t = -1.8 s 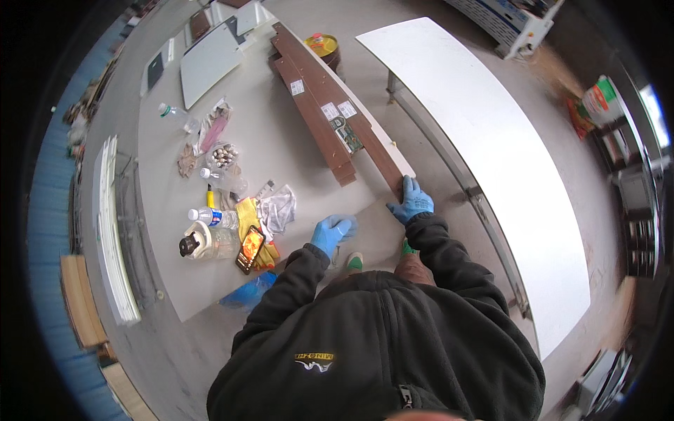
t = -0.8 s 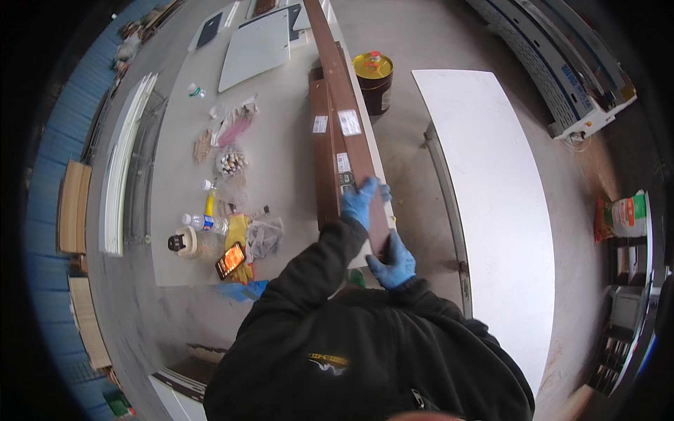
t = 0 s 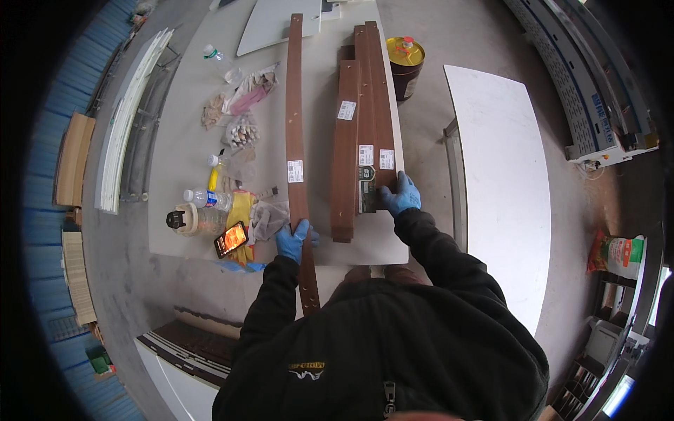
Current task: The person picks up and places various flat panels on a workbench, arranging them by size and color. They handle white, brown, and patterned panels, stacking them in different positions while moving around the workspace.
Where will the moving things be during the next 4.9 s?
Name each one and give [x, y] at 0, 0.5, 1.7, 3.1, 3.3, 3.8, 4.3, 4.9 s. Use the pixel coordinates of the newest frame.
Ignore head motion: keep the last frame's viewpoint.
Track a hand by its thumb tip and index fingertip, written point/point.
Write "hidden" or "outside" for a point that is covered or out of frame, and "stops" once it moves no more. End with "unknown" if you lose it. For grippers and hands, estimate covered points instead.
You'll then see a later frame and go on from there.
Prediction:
long brown wooden strip: [295, 163] [306, 162] [325, 142] stops
brown wooden strip with label: [382, 105] [382, 104] [326, 116] [298, 130] [304, 131] [298, 130] [318, 127] [302, 129]
left hand: [305, 222]/[306, 224] [313, 223]/[314, 227] [305, 220]/[300, 215] [331, 194]/[321, 182] [335, 195]/[324, 184] [334, 188]/[322, 181] [343, 190]/[332, 183] [332, 196]/[321, 185]
right hand: [385, 190]/[402, 174] [382, 183]/[404, 169] [370, 209]/[368, 201] [380, 179]/[401, 164] [368, 183]/[390, 160] [338, 156]/[364, 142] [338, 155]/[363, 136] [371, 155]/[388, 144]

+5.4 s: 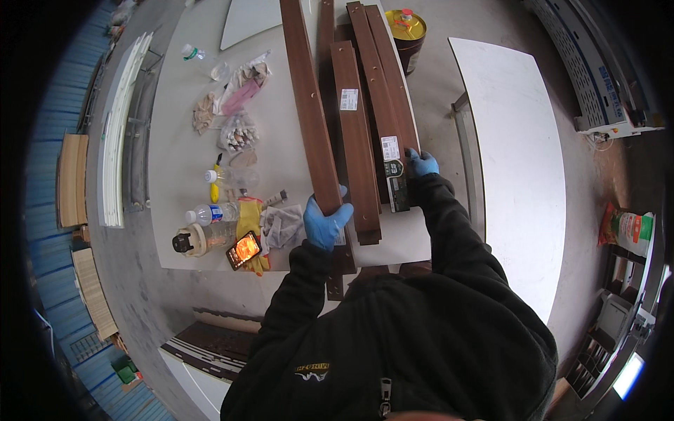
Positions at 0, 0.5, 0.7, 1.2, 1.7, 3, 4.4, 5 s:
brown wooden strip with label: [313, 121] [314, 121] [315, 122] [322, 126] [311, 139] outside outside outside
brown wooden strip with label: [398, 102] [403, 99] [403, 100] [408, 98] [441, 105] outside outside outside
left hand: [346, 207]/[336, 189] [349, 208]/[339, 188] [350, 210]/[340, 190] [355, 213]/[345, 190] [333, 243]/[362, 190] outside outside outside/[305, 419]
right hand: [407, 150]/[411, 154] [408, 155]/[418, 161] [407, 157]/[417, 163] [418, 158]/[430, 160] [442, 173]/[436, 170] [333, 416]/[312, 416] outside outside

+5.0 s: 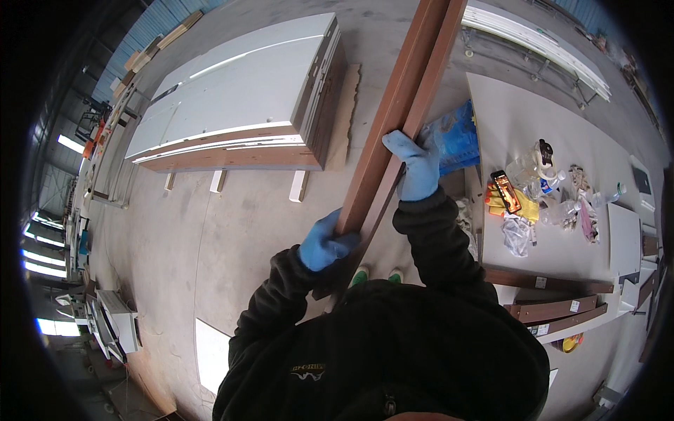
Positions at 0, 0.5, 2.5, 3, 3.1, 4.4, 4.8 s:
brown wooden strip with label: [389, 121] [400, 129] [347, 123] [341, 113] [339, 111] [339, 65] [349, 64]
brown wooden strip with label: [416, 118] [428, 121] [392, 119] [397, 110] [374, 109] [346, 74] [365, 50]
left hand: [350, 241]/[359, 217] [370, 255]/[367, 227] [339, 225]/[344, 210] [329, 217]/[330, 200] [325, 206]/[329, 193] [307, 161]/[313, 152] [314, 158]/[320, 148]
right hand: [393, 133]/[398, 118] [408, 124]/[412, 118] [387, 125]/[385, 123] [387, 119]/[389, 116] [368, 115]/[369, 114] [353, 34]/[354, 34] [367, 28]/[366, 29]

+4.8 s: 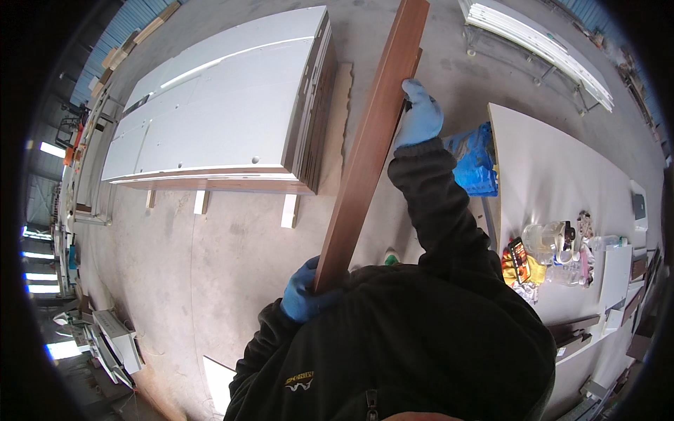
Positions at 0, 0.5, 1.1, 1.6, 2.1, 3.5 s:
brown wooden strip with label: [374, 137] [379, 133] [388, 134] [347, 140] [358, 152] [320, 13]
brown wooden strip with label: [401, 121] [406, 112] [399, 161] [373, 159] [373, 159] [338, 23]
left hand: [339, 293]/[342, 274] [342, 288]/[346, 270] [349, 296]/[351, 275] [344, 280]/[350, 265] [359, 218]/[365, 202] [361, 73]/[342, 60]
right hand: [408, 83]/[403, 81] [412, 85]/[409, 83] [426, 67]/[437, 65] [430, 104]/[424, 103] [379, 138]/[337, 130] [316, 23]/[321, 20]

